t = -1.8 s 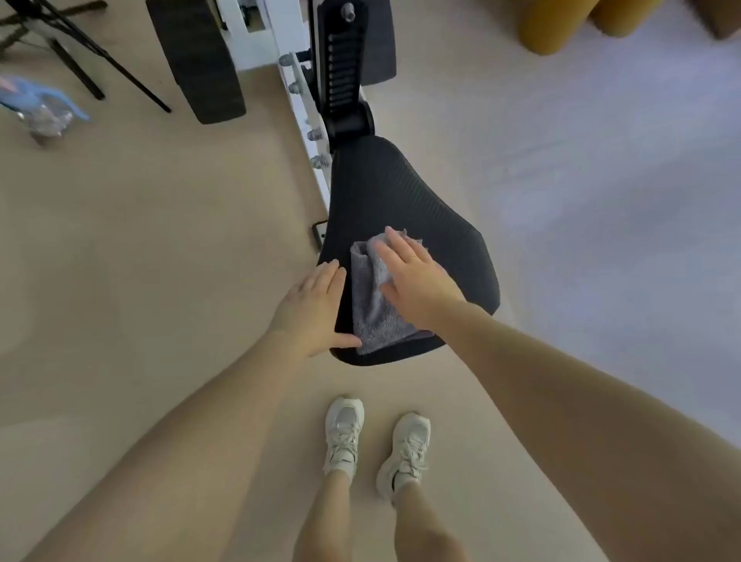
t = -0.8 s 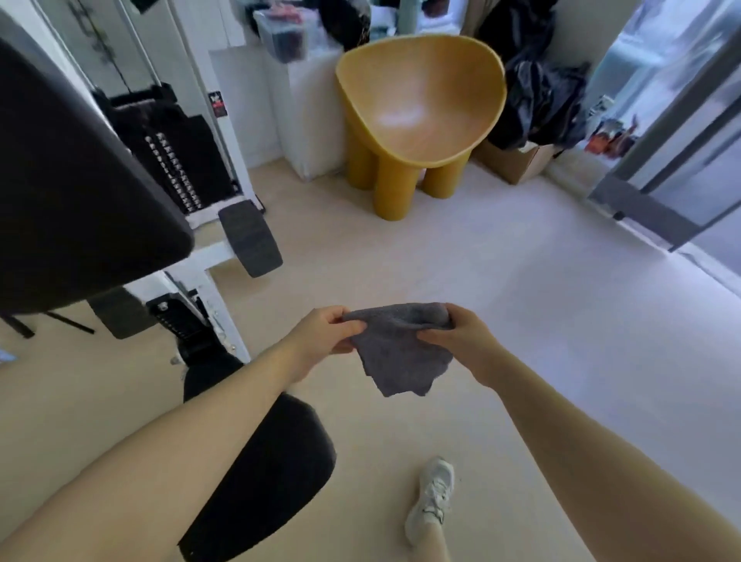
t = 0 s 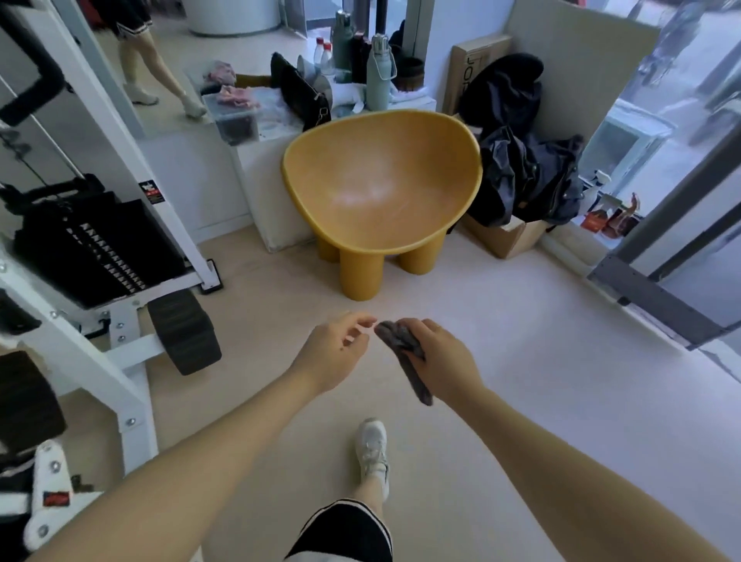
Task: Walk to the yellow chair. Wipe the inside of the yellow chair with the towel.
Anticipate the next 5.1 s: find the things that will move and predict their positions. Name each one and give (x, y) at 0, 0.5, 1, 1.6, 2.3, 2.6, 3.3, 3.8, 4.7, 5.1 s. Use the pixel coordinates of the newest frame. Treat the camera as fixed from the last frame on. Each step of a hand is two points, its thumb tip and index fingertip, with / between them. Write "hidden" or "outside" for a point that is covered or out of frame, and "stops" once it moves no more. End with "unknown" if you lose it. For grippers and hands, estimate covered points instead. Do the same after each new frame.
small gray towel: (405, 353) (400, 194) (380, 157) (323, 204) (320, 222) (308, 208) (300, 196) (294, 186) (333, 232) (303, 203)
left hand: (362, 331)/(376, 320) (340, 204)/(331, 197) (350, 191)/(336, 194) (315, 218)/(299, 217) (316, 219)/(304, 213) (314, 221)/(303, 214) (300, 205)/(290, 197) (300, 204)/(293, 195) (305, 208)/(291, 203) (304, 209)/(290, 204)
right hand: (406, 343)/(399, 320) (401, 190)/(393, 181) (380, 152)/(363, 150) (327, 201)/(314, 200) (322, 221)/(312, 217) (313, 211)/(302, 206) (303, 199)/(296, 193) (297, 189)/(288, 183) (334, 233)/(324, 231) (306, 205)/(297, 197)

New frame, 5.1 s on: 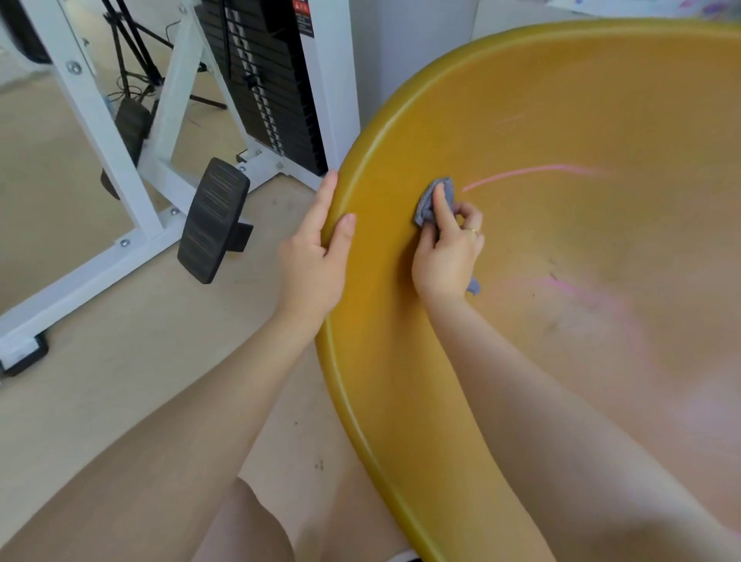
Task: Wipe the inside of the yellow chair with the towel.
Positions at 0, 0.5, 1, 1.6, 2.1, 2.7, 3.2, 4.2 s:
small gray towel: (437, 209) (408, 303) (384, 368) (424, 362) (474, 319) (501, 284) (499, 271) (430, 391)
left hand: (348, 210)/(328, 163) (342, 251)/(315, 204) (344, 257)/(320, 205) (411, 374)/(435, 276) (423, 385)/(443, 278) (432, 386)/(446, 275) (408, 381)/(423, 260) (410, 397)/(448, 309)
right hand: (439, 221)/(440, 186) (403, 311)/(394, 280) (386, 388)/(364, 347) (428, 375)/(407, 335) (479, 330)/(470, 289) (508, 300)/(496, 257) (511, 285)/(502, 248) (428, 406)/(430, 387)

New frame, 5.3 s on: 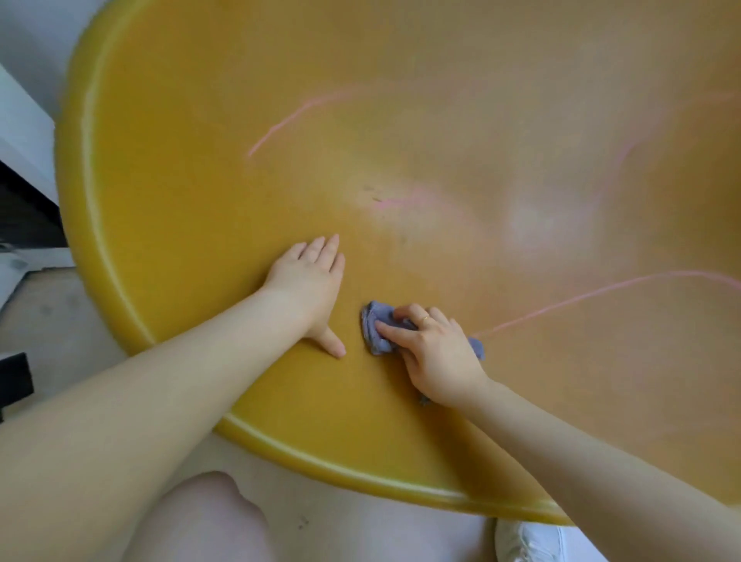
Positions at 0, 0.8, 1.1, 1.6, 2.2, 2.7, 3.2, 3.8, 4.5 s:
small gray towel: (387, 329) (370, 296) (402, 226) (414, 308) (434, 337) (423, 400) (445, 402) (464, 431) (499, 397)
left hand: (349, 354)/(343, 243) (354, 344)/(333, 238) (355, 346)/(337, 242) (374, 354)/(366, 281) (384, 418)/(395, 313) (393, 440)/(399, 332) (404, 433)/(407, 323) (426, 431)/(406, 322) (462, 418)/(410, 321)
right hand: (401, 343)/(379, 336) (383, 305)/(362, 298) (413, 225)/(395, 212) (434, 309)/(408, 304) (447, 341)/(430, 332) (419, 423)/(415, 402) (458, 407)/(439, 395) (493, 432)/(448, 414) (522, 394)/(482, 383)

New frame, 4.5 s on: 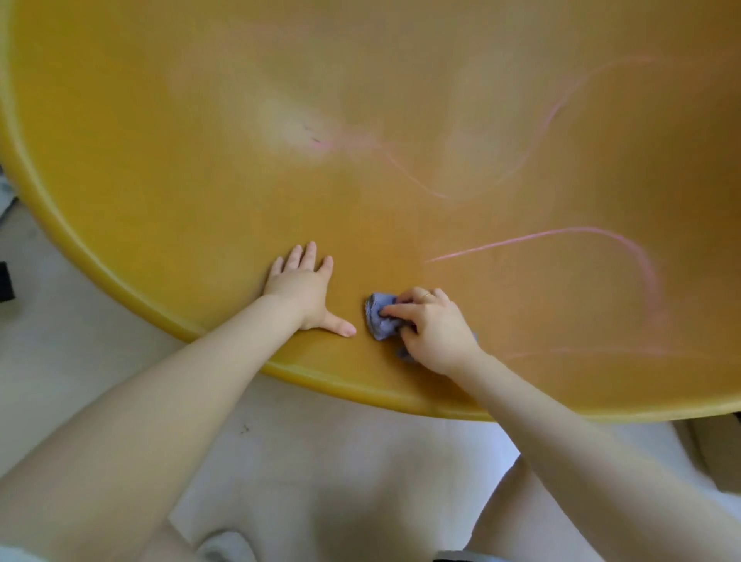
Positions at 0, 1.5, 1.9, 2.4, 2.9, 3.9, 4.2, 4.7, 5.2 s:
small gray towel: (388, 317) (411, 249) (421, 245) (438, 185) (436, 240) (446, 274) (475, 245) (433, 332) (431, 332)
left hand: (354, 331)/(328, 250) (373, 275)/(371, 203) (379, 277)/(376, 194) (382, 273)/(379, 192) (395, 275)/(390, 207) (405, 284)/(399, 207) (405, 284)/(398, 209) (403, 281)/(394, 212) (374, 374)/(385, 285)
right hand: (404, 314)/(380, 306) (427, 257)/(408, 249) (437, 249)/(417, 245) (450, 189)/(435, 181) (454, 251)/(437, 236) (470, 279)/(443, 280) (493, 263)/(477, 246) (462, 337)/(429, 333) (453, 333)/(423, 323)

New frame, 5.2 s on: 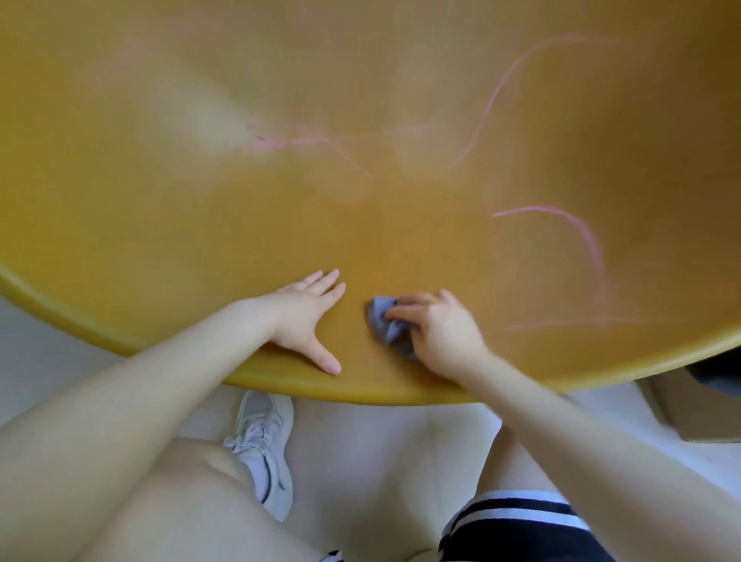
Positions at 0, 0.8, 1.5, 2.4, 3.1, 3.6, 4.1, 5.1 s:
small gray towel: (391, 323) (370, 363) (435, 333) (560, 297) (572, 301) (586, 260) (535, 254) (475, 218)
left hand: (337, 372)/(343, 281) (345, 357)/(339, 290) (380, 353)/(382, 272) (435, 352)/(399, 275) (450, 348)/(434, 275) (454, 344)/(437, 270) (454, 337)/(440, 267) (435, 284)/(432, 206)
right hand: (412, 322)/(384, 315) (390, 363)/(356, 350) (456, 345)/(431, 332) (562, 302)/(550, 291) (578, 317)/(558, 331) (608, 259)/(588, 253) (543, 257)/(529, 241) (455, 228)/(471, 203)

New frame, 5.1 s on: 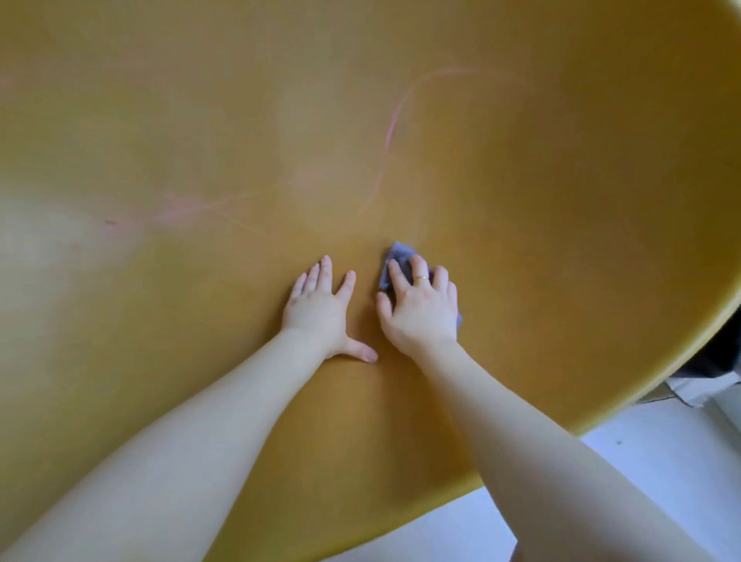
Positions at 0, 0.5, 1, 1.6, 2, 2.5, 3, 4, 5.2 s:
small gray towel: (402, 270) (462, 226) (403, 267) (384, 246) (377, 307) (507, 294) (652, 251) (527, 262) (550, 166)
left hand: (377, 353)/(352, 261) (376, 354)/(354, 263) (365, 345)/(351, 252) (364, 340)/(337, 244) (364, 339)/(336, 245) (454, 365)/(438, 275) (471, 367)/(464, 281) (477, 283)/(498, 220) (465, 256)/(481, 146)
right hand: (383, 286)/(393, 252) (469, 236)/(460, 224) (414, 270)/(397, 265) (393, 259)/(384, 257) (380, 322)/(375, 326) (511, 336)/(498, 318) (678, 284)/(656, 284) (531, 297)/(517, 283) (551, 195)/(542, 174)

